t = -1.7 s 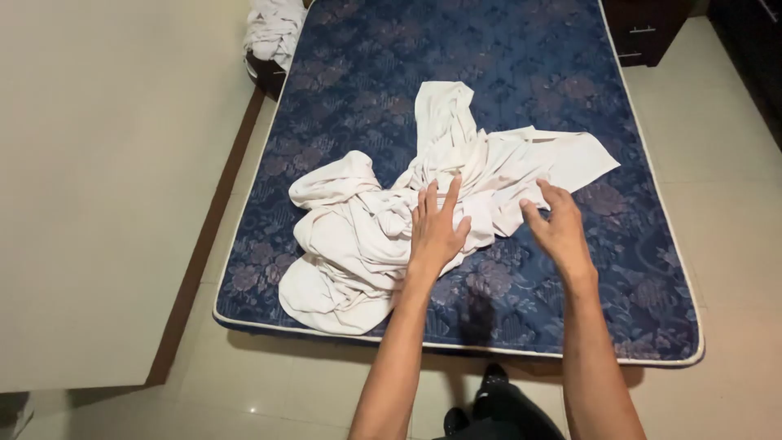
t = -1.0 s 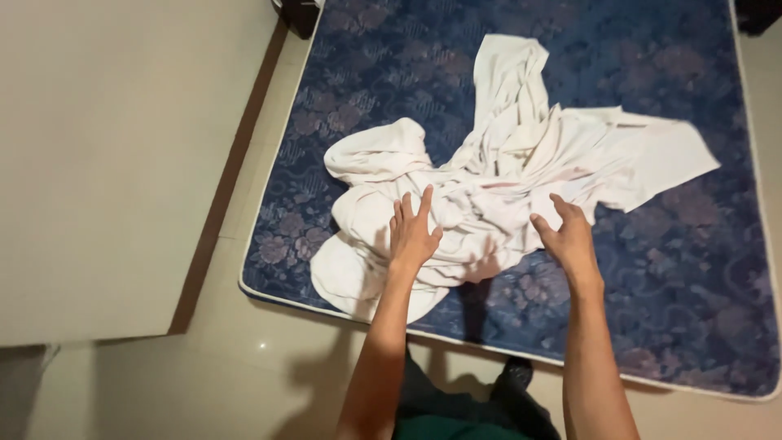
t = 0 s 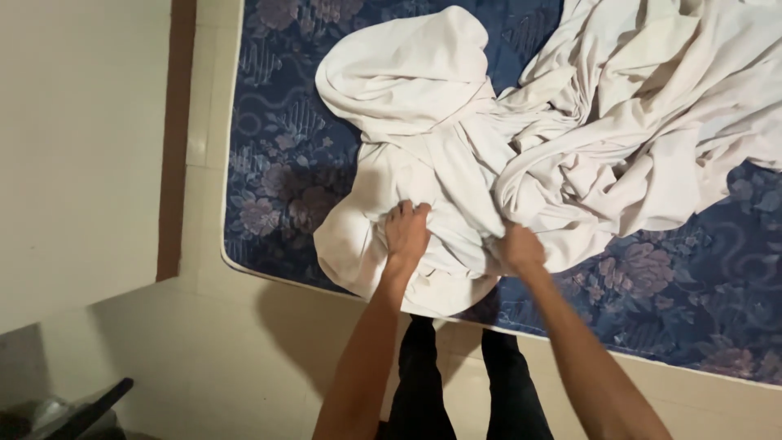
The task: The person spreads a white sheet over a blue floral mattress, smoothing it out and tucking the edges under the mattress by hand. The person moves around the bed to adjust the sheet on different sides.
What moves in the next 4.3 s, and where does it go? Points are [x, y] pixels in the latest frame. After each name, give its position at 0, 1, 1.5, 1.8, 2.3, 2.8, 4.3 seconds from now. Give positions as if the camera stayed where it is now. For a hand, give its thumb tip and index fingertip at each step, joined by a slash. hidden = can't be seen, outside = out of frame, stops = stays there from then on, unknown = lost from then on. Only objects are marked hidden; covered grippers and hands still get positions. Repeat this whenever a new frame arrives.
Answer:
white bed sheet: [513, 153] [487, 128] [491, 137] [531, 158] [549, 181] [535, 195] [541, 210]
left hand: [424, 228]/[426, 210] [435, 229]/[428, 207] [459, 278]/[471, 256] [467, 279]/[481, 257] [452, 307]/[460, 288] [445, 306]/[447, 300] [405, 297]/[404, 268]
right hand: [492, 238]/[503, 219] [487, 222]/[491, 185] [533, 261]/[524, 247] [732, 320]/[740, 310] [575, 314]/[578, 287] [501, 312]/[514, 283] [601, 346]/[608, 319]

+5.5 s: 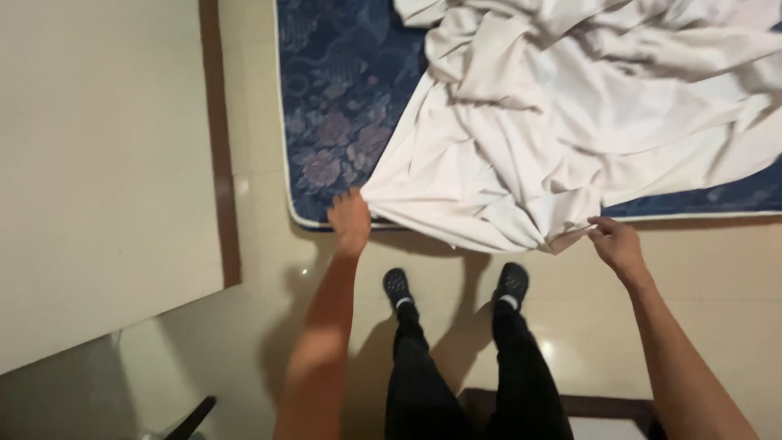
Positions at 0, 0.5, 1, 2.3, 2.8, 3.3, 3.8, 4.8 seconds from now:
white bed sheet: [562, 104] [493, 123] [483, 148] [467, 172] [473, 163] [450, 177] [454, 195] [409, 227]
left hand: [359, 203]/[355, 198] [310, 187]/[309, 170] [371, 215]/[374, 209] [386, 217]/[387, 191] [393, 192]/[402, 169] [392, 189]/[398, 173] [395, 199]/[399, 187] [324, 208]/[327, 209]
right hand: [590, 230]/[592, 219] [470, 253]/[478, 229] [482, 239]/[479, 230] [434, 219]/[440, 211] [428, 203]/[426, 181] [426, 203]/[429, 182] [448, 206]/[459, 193] [366, 231]/[363, 218]

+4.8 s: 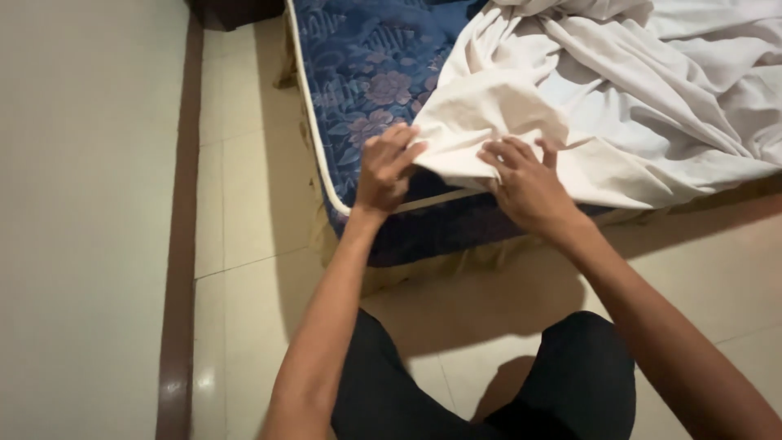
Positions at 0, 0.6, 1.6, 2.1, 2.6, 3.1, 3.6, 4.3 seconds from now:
white bed sheet: [605, 92] [603, 96] [545, 127] [566, 130] [558, 135] [541, 132] [518, 131] [533, 135]
left hand: [410, 157]/[424, 142] [468, 166]/[473, 130] [382, 234]/[396, 186] [425, 237]/[447, 183] [384, 224]/[385, 222] [438, 191]/[392, 144] [323, 176]/[322, 180] [428, 210]/[422, 196]
right hand: [489, 182]/[482, 156] [507, 196]/[510, 191] [473, 234]/[479, 239] [516, 192]/[515, 192] [520, 216]/[527, 200] [523, 187]/[523, 184] [503, 184]/[500, 185] [531, 187]/[529, 176]

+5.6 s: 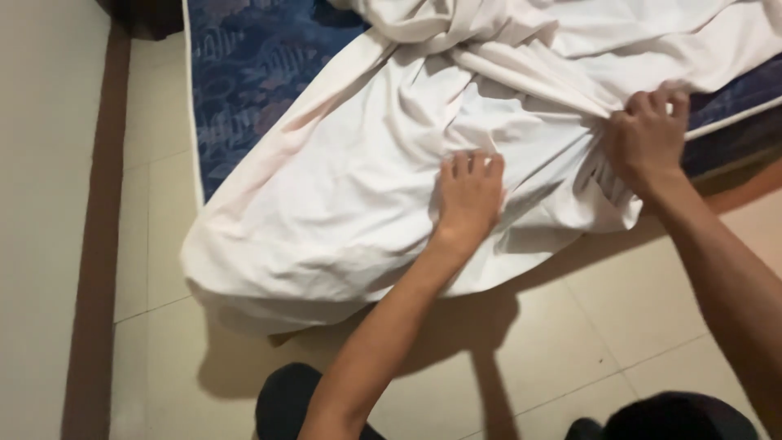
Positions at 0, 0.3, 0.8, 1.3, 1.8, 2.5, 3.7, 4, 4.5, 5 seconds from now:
white bed sheet: [464, 134] [495, 115] [503, 110] [527, 101] [502, 101] [491, 99] [593, 78] [598, 73] [579, 74] [563, 75]
left hand: [500, 189]/[488, 158] [491, 154]/[485, 141] [488, 140]/[482, 132] [566, 129]/[551, 95] [587, 110]/[571, 87] [575, 114]/[577, 111] [728, 117]/[728, 53] [700, 91]/[691, 76] [750, 82]/[704, 57] [714, 50]/[695, 48]
right hand: [609, 126]/[625, 132] [728, 70]/[729, 75] [653, 71]/[653, 79] [541, 14]/[539, 43] [638, 93]/[636, 70] [675, 104]/[667, 71] outside outside outside outside

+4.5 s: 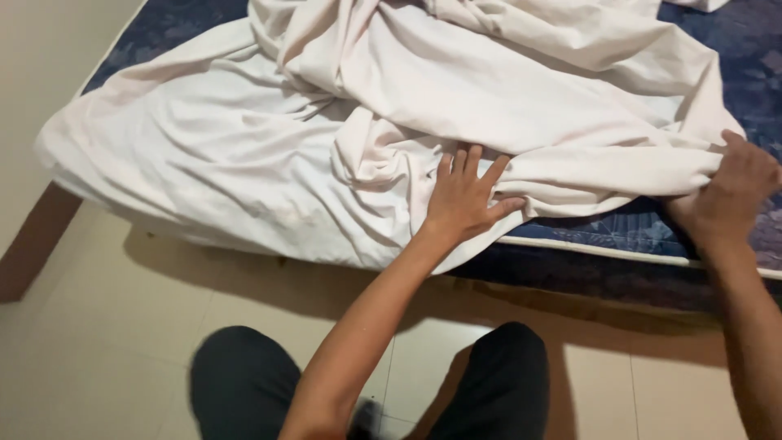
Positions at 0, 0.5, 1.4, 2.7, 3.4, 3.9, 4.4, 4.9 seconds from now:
white bed sheet: [391, 122] [389, 118] [398, 103] [496, 114] [467, 105] [450, 99] [451, 107] [498, 123]
left hand: [520, 203]/[502, 157] [510, 154]/[514, 145] [505, 162]/[502, 154] [635, 173]/[631, 163] [643, 183]/[650, 162] [661, 184]/[663, 139] [648, 190]/[662, 162] [658, 193]/[675, 164]
right hand: [690, 182]/[721, 152] [719, 189]/outside [781, 53]/[771, 42] [661, 128]/[675, 90] [656, 126]/[698, 74] [779, 157]/outside outside [745, 142]/[753, 129]

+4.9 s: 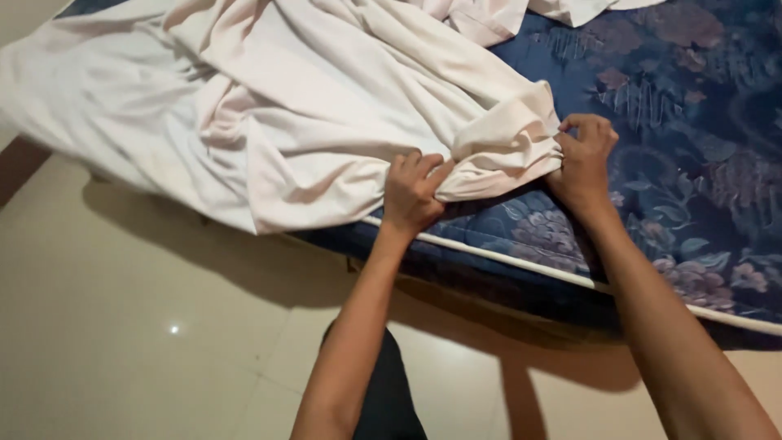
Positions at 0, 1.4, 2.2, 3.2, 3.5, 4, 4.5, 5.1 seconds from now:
white bed sheet: [293, 104] [397, 159] [414, 155] [423, 154] [439, 150] [444, 154] [434, 154] [443, 173]
left hand: [441, 188]/[452, 162] [600, 199]/[596, 184] [715, 216]/[678, 190] [771, 283]/[769, 280] outside [712, 286]/[701, 276] [681, 301]/[682, 301] [596, 388]/[587, 374]
right hand: [540, 153]/[547, 141] [625, 168]/[628, 164] [776, 220]/outside outside [781, 227]/outside outside outside outside

